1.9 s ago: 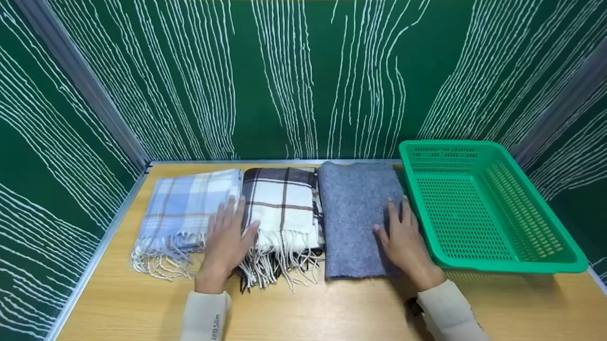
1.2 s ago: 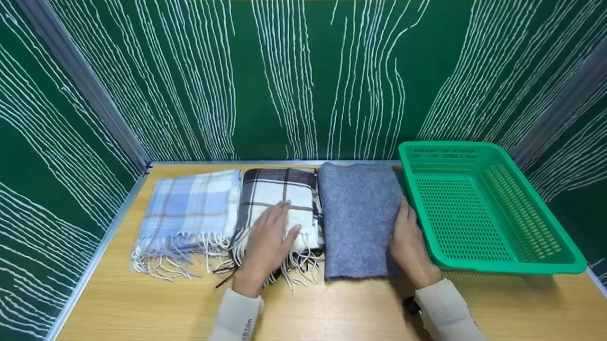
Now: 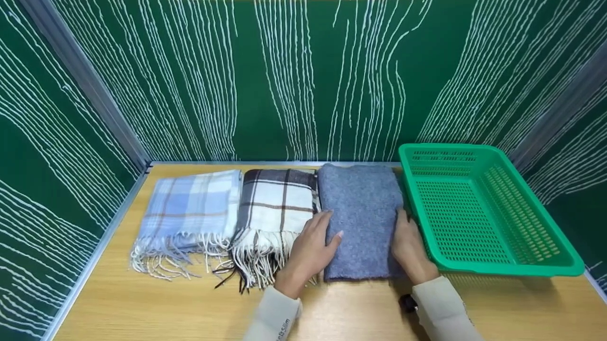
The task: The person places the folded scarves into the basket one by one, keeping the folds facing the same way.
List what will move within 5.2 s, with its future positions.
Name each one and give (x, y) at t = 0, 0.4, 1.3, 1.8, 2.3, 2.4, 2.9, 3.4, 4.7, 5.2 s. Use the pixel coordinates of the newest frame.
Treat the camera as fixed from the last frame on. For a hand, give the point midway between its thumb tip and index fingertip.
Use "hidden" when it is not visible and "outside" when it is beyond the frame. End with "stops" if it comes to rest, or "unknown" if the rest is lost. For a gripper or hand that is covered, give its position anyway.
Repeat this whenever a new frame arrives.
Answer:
folded gray wool scarf: (360, 220) (360, 221) (360, 222) (360, 226) (359, 231) (359, 232) (359, 234) (363, 229) (370, 220) (377, 213)
left hand: (348, 218) (353, 221) (352, 219) (347, 218) (344, 216) (343, 217) (340, 216) (340, 213) (339, 198) (346, 192)
right hand: (414, 215) (411, 216) (409, 220) (407, 219) (407, 220) (407, 220) (405, 215) (410, 211) (422, 196) (431, 186)

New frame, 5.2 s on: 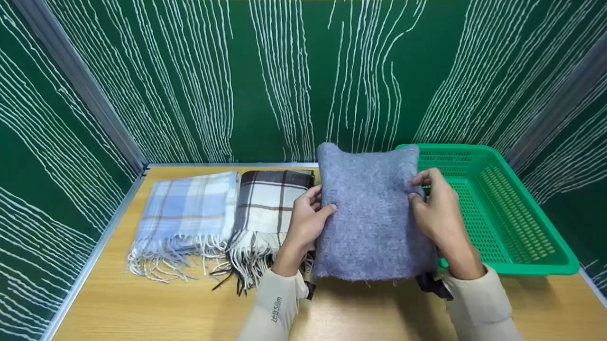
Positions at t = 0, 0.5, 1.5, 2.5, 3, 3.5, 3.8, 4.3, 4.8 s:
folded gray wool scarf: (373, 213) (388, 208) (415, 204) (439, 203) (452, 204) (460, 202) (465, 204) (472, 204) (473, 206)
left hand: (342, 192) (355, 188) (379, 183) (402, 184) (414, 188) (422, 186) (427, 188) (437, 190) (445, 193)
right hand: (426, 186) (444, 180) (476, 174) (504, 172) (515, 172) (524, 172) (530, 173) (539, 174) (541, 171)

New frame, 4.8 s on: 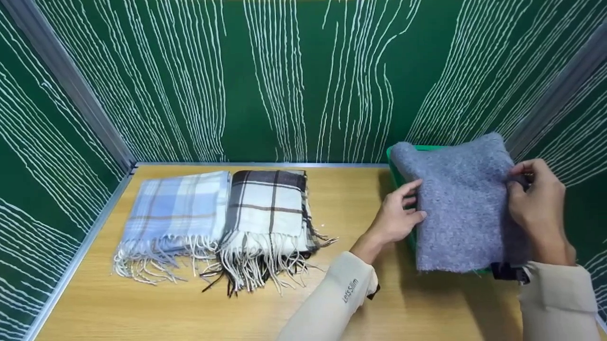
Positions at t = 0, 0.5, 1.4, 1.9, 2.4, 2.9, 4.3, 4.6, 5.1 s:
left hand: (436, 194) (437, 200) (396, 199) (373, 202) (347, 200) (321, 200) (260, 200) (248, 202) (246, 209)
right hand: (527, 173) (502, 186) (470, 189) (448, 193) (423, 199) (399, 207) (362, 217) (357, 216) (347, 216)

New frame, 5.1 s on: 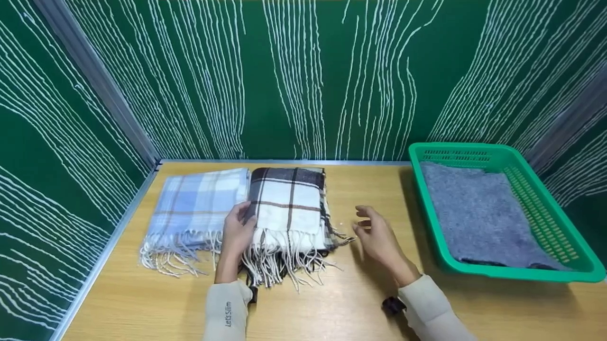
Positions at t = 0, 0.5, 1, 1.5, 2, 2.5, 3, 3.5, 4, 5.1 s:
brown and white plaid fringed scarf: (287, 215) (288, 215) (289, 216) (293, 217) (297, 221) (300, 224) (301, 228) (303, 228) (304, 231) (311, 232)
left hand: (265, 207) (268, 211) (271, 214) (274, 217) (277, 220) (278, 223) (282, 226) (283, 220) (283, 217) (288, 218)
right hand: (367, 215) (362, 213) (355, 210) (350, 210) (343, 213) (342, 217) (343, 221) (344, 223) (347, 226) (354, 225)

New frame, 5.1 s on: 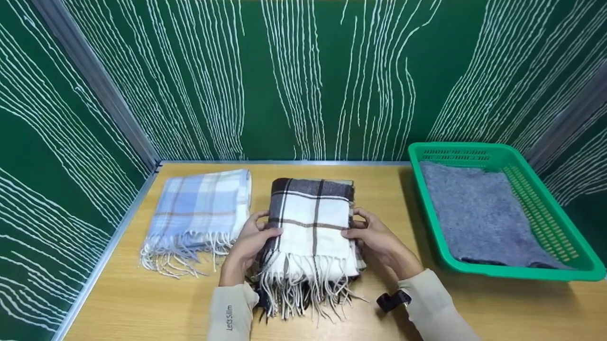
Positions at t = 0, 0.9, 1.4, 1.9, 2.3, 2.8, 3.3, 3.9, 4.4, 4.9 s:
brown and white plaid fringed scarf: (311, 232) (326, 225) (332, 224) (339, 224) (346, 223) (355, 223) (367, 220) (379, 219) (386, 218) (395, 217)
left hand: (288, 219) (301, 212) (308, 210) (314, 210) (319, 209) (327, 208) (337, 205) (347, 204) (353, 203) (361, 202)
right hand: (354, 225) (371, 216) (378, 213) (385, 212) (393, 212) (403, 211) (417, 208) (432, 203) (439, 204) (449, 204)

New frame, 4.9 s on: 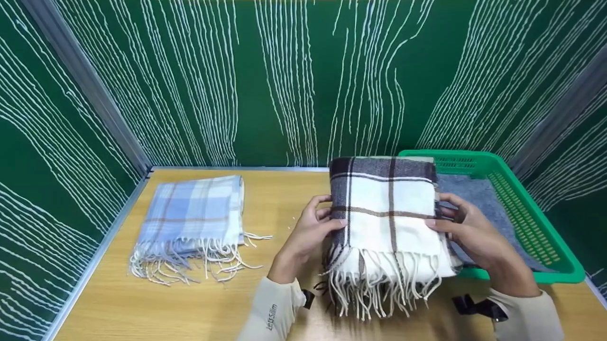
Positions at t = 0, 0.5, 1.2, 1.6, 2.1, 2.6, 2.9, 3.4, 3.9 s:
brown and white plaid fringed scarf: (386, 222) (395, 220) (411, 218) (422, 216) (437, 210) (450, 205) (459, 203) (473, 201) (488, 202)
left hand: (353, 207) (361, 206) (374, 204) (382, 203) (392, 197) (404, 193) (411, 191) (424, 190) (436, 193)
right hand: (438, 209) (448, 208) (468, 204) (480, 200) (495, 194) (511, 190) (522, 188) (537, 187) (553, 187)

